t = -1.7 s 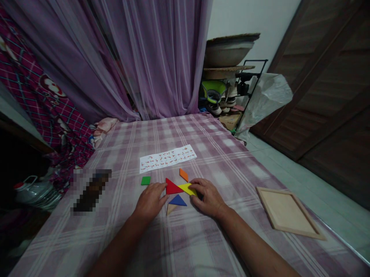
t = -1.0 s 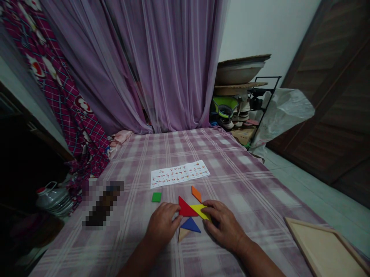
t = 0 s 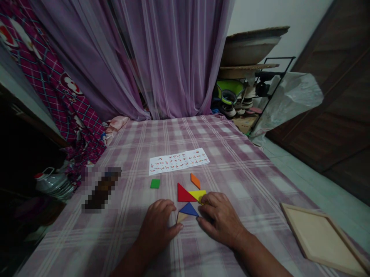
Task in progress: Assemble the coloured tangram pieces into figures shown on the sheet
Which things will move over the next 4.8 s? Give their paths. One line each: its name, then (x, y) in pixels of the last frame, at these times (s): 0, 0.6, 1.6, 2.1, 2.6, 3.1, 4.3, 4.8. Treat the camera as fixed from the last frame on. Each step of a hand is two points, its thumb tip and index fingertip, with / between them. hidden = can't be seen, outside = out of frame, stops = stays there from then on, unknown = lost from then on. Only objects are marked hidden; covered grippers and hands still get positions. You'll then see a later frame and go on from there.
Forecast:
left hand: (176, 225)/(176, 213) (177, 225)/(179, 215) (178, 224)/(181, 210) (175, 222)/(177, 206) (177, 224)/(177, 204) (175, 224)/(176, 207) (176, 219)/(181, 216) (177, 222)/(184, 217)
right hand: (200, 218)/(199, 214) (195, 217)/(193, 217) (196, 214)/(195, 212) (205, 206)/(204, 195) stops

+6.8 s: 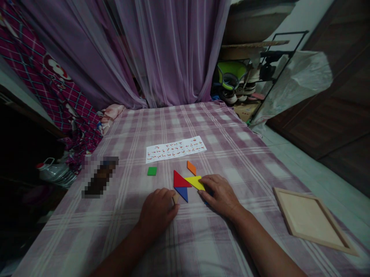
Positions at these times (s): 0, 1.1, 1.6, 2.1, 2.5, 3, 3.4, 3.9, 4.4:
left hand: (175, 205)/(175, 197) (173, 199)/(173, 200) (174, 201)/(175, 196) (171, 202)/(175, 196) (172, 202)/(175, 196) (157, 185)/(159, 186) (149, 177)/(149, 170) stops
right hand: (201, 190)/(198, 182) (201, 190)/(198, 182) (201, 190)/(198, 183) (201, 190)/(198, 182) (201, 190)/(198, 182) (202, 188)/(198, 182) (202, 187)/(199, 181) (201, 187)/(198, 180) (205, 182)/(197, 176)

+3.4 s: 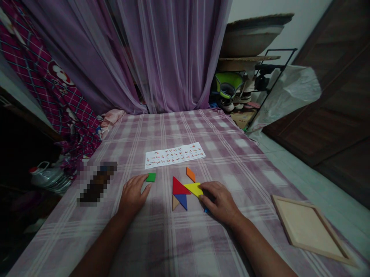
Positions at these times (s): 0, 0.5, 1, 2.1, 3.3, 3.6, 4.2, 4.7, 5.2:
small light blue triangle piece: (206, 211) (206, 211) (206, 211) (206, 211) (209, 208) (211, 206) (210, 205) (209, 200) (209, 201)
right hand: (202, 194)/(198, 188) (200, 194)/(197, 187) (204, 189)/(197, 183) (209, 192)/(203, 187) (214, 210)/(206, 202) (213, 211)/(210, 201) (213, 211)/(207, 201) (215, 200)/(209, 197) (212, 207)/(208, 198)

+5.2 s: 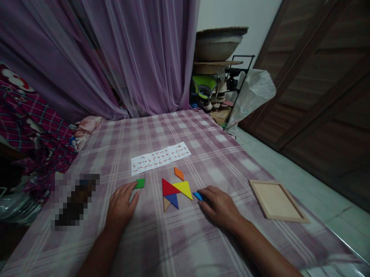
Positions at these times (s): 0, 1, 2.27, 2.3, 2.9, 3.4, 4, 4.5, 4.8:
right hand: (202, 202)/(197, 194) (200, 208)/(193, 196) (187, 174)/(182, 171) (186, 173)/(181, 171) (178, 175)/(178, 171) (179, 175)/(179, 172) (180, 176)/(179, 174) stops

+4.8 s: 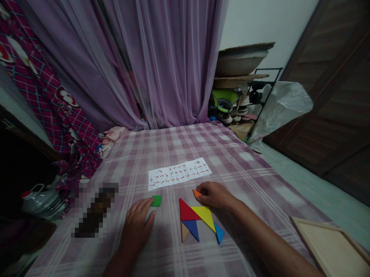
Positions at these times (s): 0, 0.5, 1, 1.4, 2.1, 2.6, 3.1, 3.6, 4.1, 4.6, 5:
green square piece: (156, 201) (156, 201) (156, 201) (156, 201) (156, 201) (157, 201) (171, 202) (174, 202) stops
left hand: (152, 211)/(153, 201) (152, 211)/(154, 201) (152, 211)/(154, 200) (153, 210)/(154, 200) (151, 209)/(150, 198) (156, 207)/(157, 198) (168, 209)/(169, 197) (171, 209)/(172, 198) (172, 209)/(173, 198) (167, 211)/(169, 198) (152, 229)/(155, 216)
right hand: (200, 198)/(199, 198) (200, 199)/(199, 199) (202, 196)/(197, 195) (202, 196)/(197, 195) (208, 186)/(203, 187) (208, 187)/(204, 187) (208, 187)/(204, 187) (208, 187)/(204, 187) (208, 187)/(204, 187) (212, 180)/(208, 182) (222, 195)/(217, 195)

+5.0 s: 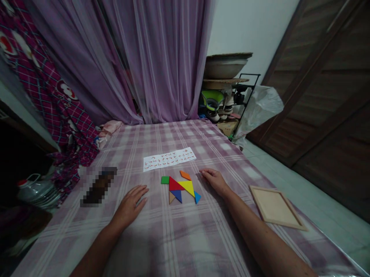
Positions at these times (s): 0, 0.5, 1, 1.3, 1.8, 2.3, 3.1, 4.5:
left hand: (147, 198)/(149, 191) (139, 211)/(142, 202) (134, 219)/(139, 209) (133, 219)/(139, 211) (133, 198)/(136, 198) (139, 183)/(138, 176) (137, 179)/(137, 174) (172, 202)/(171, 180)
right hand: (201, 171)/(199, 173) (213, 196)/(208, 194) (216, 203)/(209, 200) (215, 204)/(208, 201) (210, 186)/(206, 186) (207, 162)/(205, 163) (204, 160)/(203, 160) (192, 194)/(187, 179)

